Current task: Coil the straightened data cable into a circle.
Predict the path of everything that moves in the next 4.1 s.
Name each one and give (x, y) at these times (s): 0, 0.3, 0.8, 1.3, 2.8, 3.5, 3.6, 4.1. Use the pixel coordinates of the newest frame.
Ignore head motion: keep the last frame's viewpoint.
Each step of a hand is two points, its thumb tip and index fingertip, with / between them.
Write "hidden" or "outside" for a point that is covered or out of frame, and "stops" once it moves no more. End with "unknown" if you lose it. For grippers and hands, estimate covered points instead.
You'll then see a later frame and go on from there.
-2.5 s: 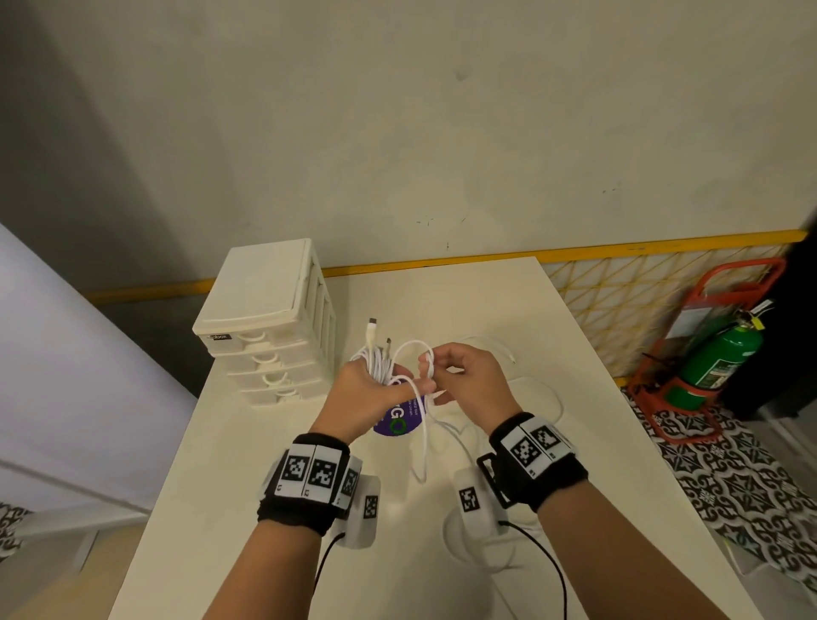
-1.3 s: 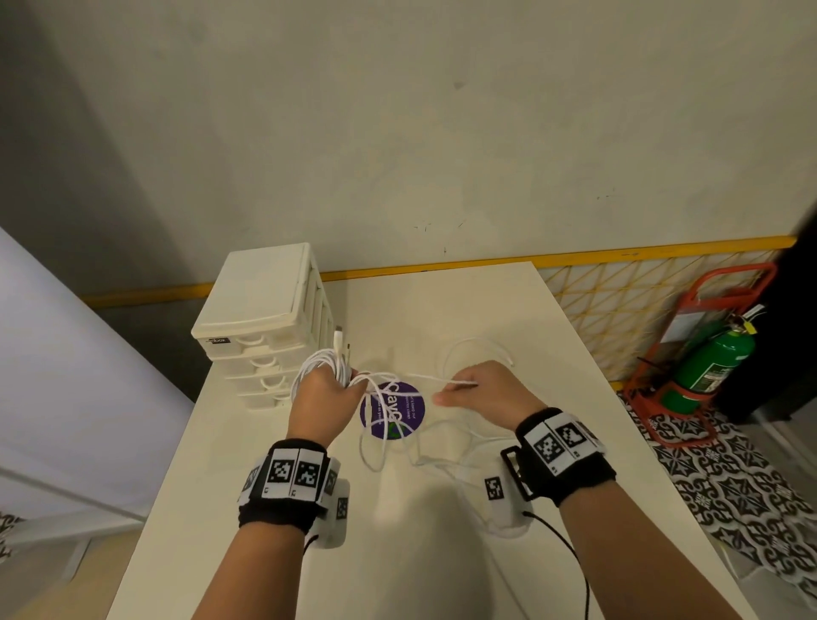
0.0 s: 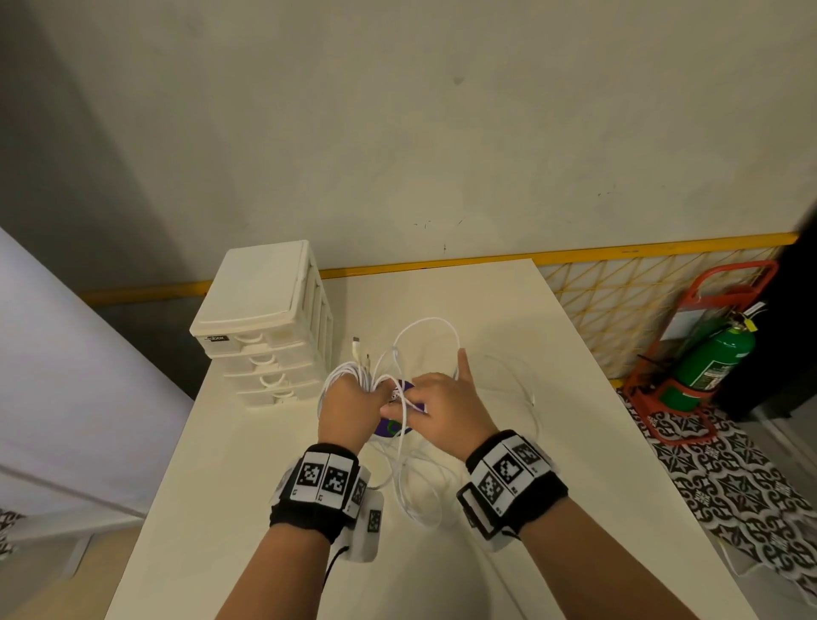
white data cable: (377, 381) (354, 385) (379, 382) (341, 381) (350, 376) (380, 380) (373, 381) (353, 402)
left hand: (388, 379)/(364, 393) (355, 377)/(337, 392) (391, 378)/(367, 393) (339, 372)/(325, 391) (352, 370)/(333, 388) (395, 375)/(373, 391) (386, 374)/(367, 391) (355, 384)/(335, 406)
right hand: (387, 403)/(404, 416) (536, 317)/(513, 336) (427, 376)/(414, 372) (522, 352)/(504, 347) (538, 322)/(527, 319) (412, 400)/(420, 407) (422, 383)/(427, 399) (503, 333)/(505, 332)

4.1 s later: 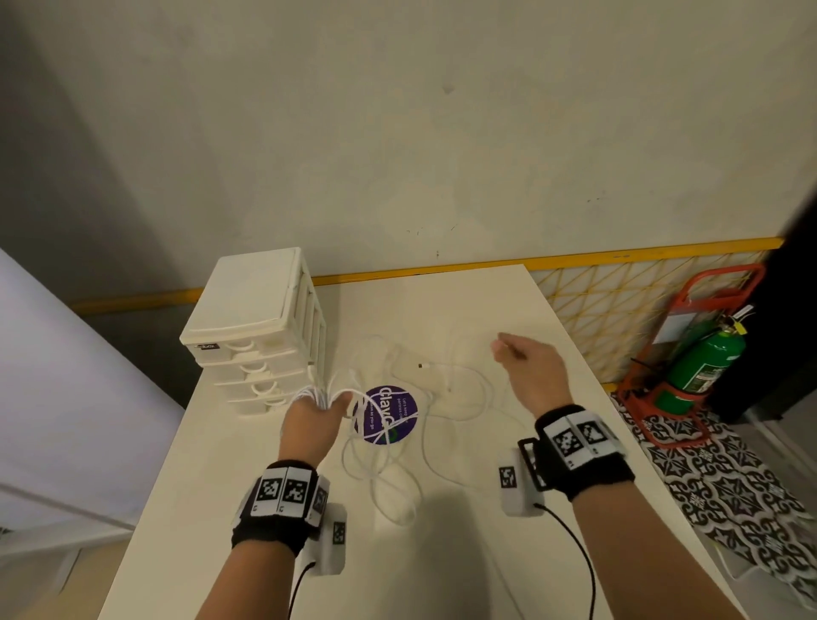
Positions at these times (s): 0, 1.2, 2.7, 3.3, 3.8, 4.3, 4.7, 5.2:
white data cable: (345, 409) (385, 375) (316, 347) (380, 384) (374, 351) (415, 360) (360, 315) (416, 370)
left hand: (347, 391)/(327, 414) (403, 374)/(384, 400) (348, 337)/(321, 361) (405, 405)/(374, 411) (401, 342)/(386, 364) (439, 356)/(428, 390) (323, 254)/(351, 277) (428, 340)/(425, 391)
right hand: (494, 339)/(496, 338) (412, 360)/(440, 298) (467, 364)/(469, 361) (495, 335)/(492, 340) (513, 336)/(503, 296) (446, 309)/(423, 302) (413, 397)/(409, 399) (428, 361)/(430, 351)

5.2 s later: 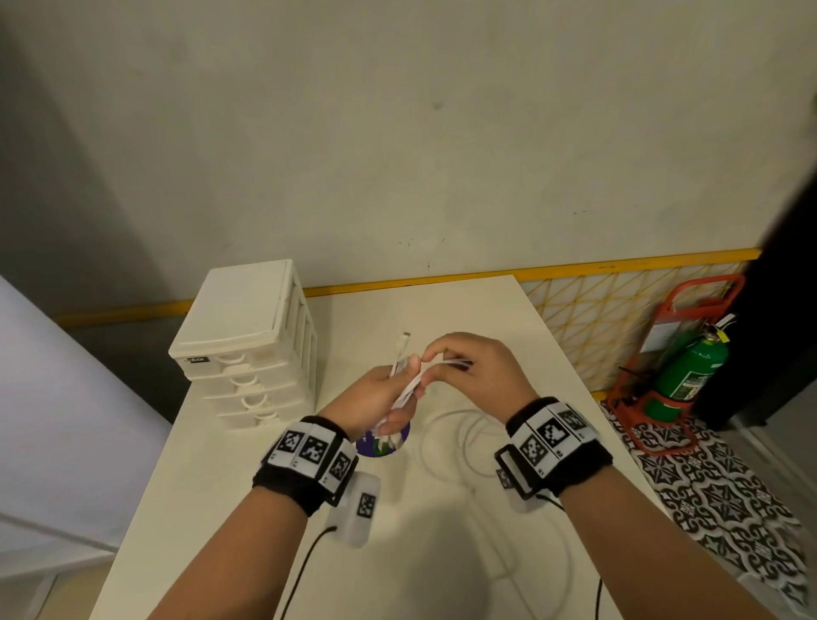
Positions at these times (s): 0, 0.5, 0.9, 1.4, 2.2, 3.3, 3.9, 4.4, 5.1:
white data cable: (408, 381) (365, 321) (368, 341) (408, 380) (351, 339) (304, 291) (354, 394) (384, 389) (353, 360)
left hand: (421, 351)/(417, 402) (336, 265)/(355, 287) (408, 340)/(395, 380) (432, 376)/(417, 405) (392, 335)/(395, 357) (312, 261)/(327, 279) (392, 397)/(357, 433) (407, 404)/(388, 411) (357, 314)/(363, 334)
right hand: (421, 372)/(423, 362) (415, 411)/(417, 414) (411, 384)/(405, 386) (472, 355)/(450, 348) (403, 383)/(392, 375) (400, 441)/(403, 446) (478, 352)/(463, 353) (409, 393)/(400, 371) (419, 401)/(419, 426)

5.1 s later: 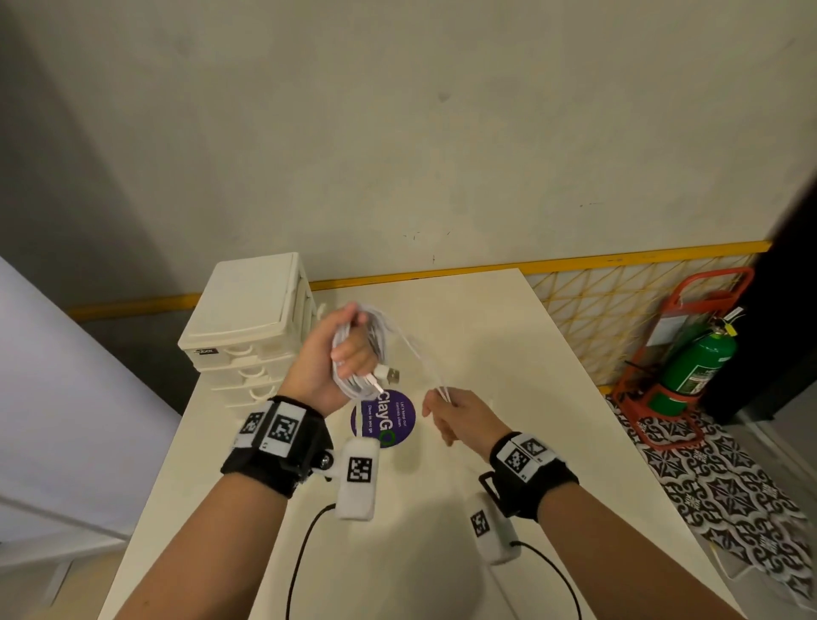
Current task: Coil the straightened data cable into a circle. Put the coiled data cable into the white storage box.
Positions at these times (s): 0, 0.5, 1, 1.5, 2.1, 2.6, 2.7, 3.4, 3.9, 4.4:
white data cable: (360, 352) (315, 318) (398, 383) (400, 356) (376, 383) (410, 434) (407, 434) (314, 422) (236, 426) (212, 442)
left hand: (364, 305)/(371, 325) (337, 296)/(335, 299) (427, 364)/(418, 393) (400, 314)/(393, 349) (403, 357)/(406, 409) (393, 353)/(419, 435) (394, 349)/(411, 435) (292, 356)/(318, 374) (220, 367)/(232, 408) (223, 377)/(228, 407)
right hand: (425, 392)/(426, 416) (402, 431)/(392, 422) (419, 358)/(406, 349) (425, 374)/(409, 354) (394, 404)/(402, 410) (398, 421)/(387, 385) (392, 418)/(386, 395) (305, 378)/(318, 385) (229, 380)/(246, 376) (211, 384)/(239, 362)

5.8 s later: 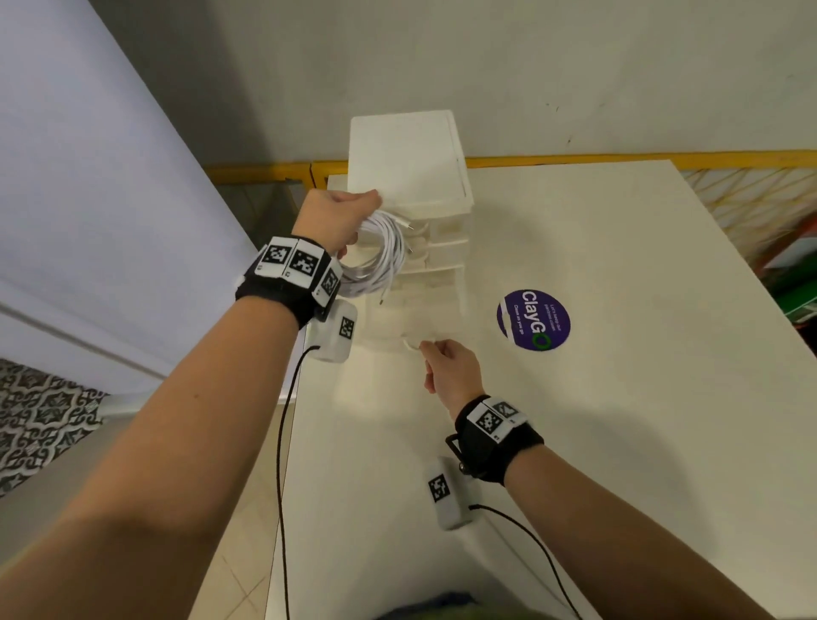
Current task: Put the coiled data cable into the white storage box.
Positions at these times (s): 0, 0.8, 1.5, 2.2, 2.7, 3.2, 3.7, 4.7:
white data cable: (373, 253) (419, 311) (419, 305) (421, 303) (417, 301) (415, 301) (408, 301) (409, 271)
translucent white plastic drawer: (408, 311) (415, 321) (415, 321) (415, 321) (415, 321) (415, 321) (413, 316) (411, 288)
left hand: (383, 190)/(374, 216) (430, 250)/(416, 282) (415, 271)/(412, 289) (415, 288)/(409, 294) (401, 290)/(399, 292) (385, 286)/(390, 268) (387, 208)/(364, 190) (391, 213)/(387, 193)
right hand: (425, 345)/(429, 365) (456, 283)/(459, 259) (420, 333)/(424, 284) (425, 327)/(422, 298) (422, 317)/(417, 297) (425, 339)/(423, 300) (433, 348)/(428, 302) (449, 290)/(444, 279)

